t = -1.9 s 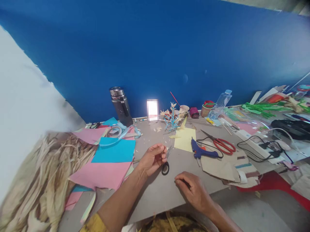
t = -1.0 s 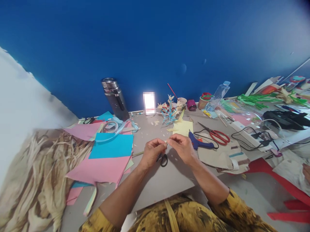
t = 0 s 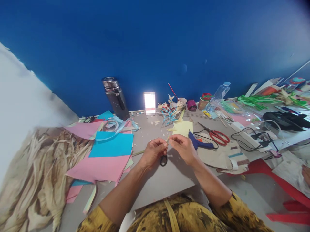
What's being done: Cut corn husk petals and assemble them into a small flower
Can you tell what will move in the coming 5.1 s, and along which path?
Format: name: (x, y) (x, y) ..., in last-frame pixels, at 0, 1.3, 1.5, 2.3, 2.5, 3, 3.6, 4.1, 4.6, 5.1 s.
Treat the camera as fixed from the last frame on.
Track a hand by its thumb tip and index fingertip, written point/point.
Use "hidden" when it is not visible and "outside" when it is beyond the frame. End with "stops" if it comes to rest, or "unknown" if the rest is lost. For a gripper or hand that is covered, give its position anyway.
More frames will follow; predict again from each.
small corn husk petal piece: (168, 142) (176, 136) (176, 138) (169, 140) (166, 139) (164, 141) (163, 140) (160, 141) (168, 142) (166, 142)
left hand: (169, 144)/(166, 147) (156, 136)/(152, 143) (158, 136)/(156, 140) (171, 144)/(166, 144) (168, 142)/(164, 139) (163, 141)/(159, 142) (164, 135)/(158, 138) (163, 137)/(157, 140) (169, 141)/(166, 141) (169, 140)/(166, 140)
right hand: (169, 141)/(168, 141) (177, 135)/(176, 138) (178, 136)/(176, 139) (170, 139)/(170, 143) (171, 140)/(167, 137) (173, 164)/(171, 166) (171, 167)/(170, 170) (173, 155)/(172, 157) (165, 144)/(164, 148) (167, 146)/(165, 147)

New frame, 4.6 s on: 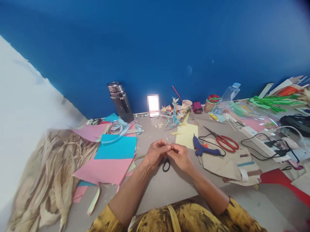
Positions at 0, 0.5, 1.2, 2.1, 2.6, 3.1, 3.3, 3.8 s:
left hand: (171, 147)/(168, 147) (171, 145)/(168, 146) (172, 148)/(170, 146) (166, 142)/(163, 144) (157, 136)/(155, 135) unknown
right hand: (168, 149)/(166, 154) (169, 151)/(167, 152) (170, 149)/(172, 156) (172, 154)/(169, 155) (185, 172)/(182, 175) stops

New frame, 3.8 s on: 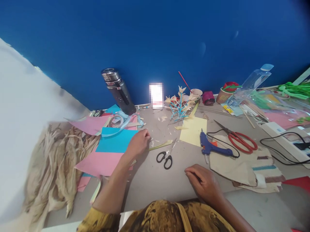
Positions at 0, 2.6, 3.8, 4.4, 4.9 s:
dried corn husk bundle: hidden outside (143, 153) (139, 165) (134, 163)
narrow corn husk leaf: hidden hidden hidden (153, 148) (174, 196)
left hand: (148, 138)/(150, 140) (11, 158)/outside (148, 162)/(144, 153) (143, 156)/(144, 158) unknown

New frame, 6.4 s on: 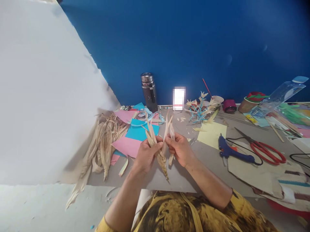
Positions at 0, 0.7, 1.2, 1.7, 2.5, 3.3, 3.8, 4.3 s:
dried corn husk bundle: (157, 147) (159, 147) (148, 144) (129, 137) (100, 128) stops
narrow corn husk leaf: (172, 142) (174, 139) (181, 139) (190, 158) (193, 139) (191, 136) (192, 135) (186, 129)
wide corn husk leaf: (166, 132) (168, 131) (175, 143) (184, 158) (185, 140) (182, 139) (184, 134) (178, 132)
left hand: (165, 142)/(162, 141) (167, 143)/(163, 142) (147, 128)/(146, 134) unknown
right hand: (165, 138)/(168, 140) (168, 137)/(171, 140) (176, 137)/(179, 146) (185, 148)/(182, 148) (185, 132)/(186, 139) (181, 129)/(182, 134) (183, 125)/(184, 129) (180, 122)/(181, 127)

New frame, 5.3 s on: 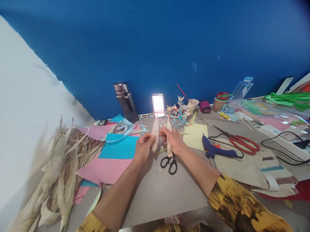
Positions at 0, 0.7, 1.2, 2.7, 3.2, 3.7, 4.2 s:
black-handled scissors: (170, 162) (170, 162) (170, 162) (166, 168) (196, 179) (200, 186) (193, 189)
narrow corn husk leaf: (169, 139) (132, 135) stops
wide corn husk leaf: (155, 135) (158, 140) (157, 142) (150, 154) (157, 165) (162, 170) (163, 178)
left hand: (154, 135)/(153, 140) (161, 139)/(157, 143) unknown
right hand: (162, 126)/(162, 132) (157, 133)/(156, 136) (157, 135)/(158, 141) (163, 156)/(166, 157) (202, 185)/(207, 186) (199, 200)/(197, 193) (188, 197)/(200, 203)

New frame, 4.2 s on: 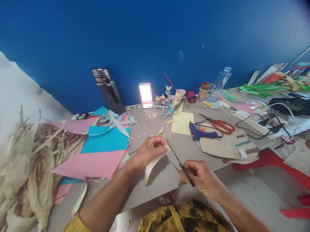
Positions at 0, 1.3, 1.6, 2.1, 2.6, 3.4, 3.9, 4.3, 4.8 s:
black-handled scissors: (182, 166) (176, 154) (169, 152) stops
narrow corn husk leaf: (120, 126) (120, 126) (120, 126) (120, 126) (120, 126) (120, 126) (120, 126) (112, 123) (110, 122)
wide corn husk leaf: (153, 163) (147, 149) (147, 149) (147, 147) (154, 143) (158, 142) (156, 138) (160, 132) (158, 136)
left hand: (170, 149)/(165, 151) (150, 132)/(147, 135) (149, 132)/(147, 135) (149, 131)/(146, 133) (150, 127)/(149, 135) (155, 130)/(152, 137) (145, 125)/(145, 132) (129, 135)/(132, 135) (123, 134)/(124, 136)
right hand: (178, 176)/(188, 180) (190, 155)/(186, 153) (166, 126)/(171, 129) (208, 161)/(205, 164) (149, 131)/(154, 137) (154, 131)/(158, 137) (151, 131)/(157, 137) (155, 124)/(161, 130) (153, 129)/(158, 135)

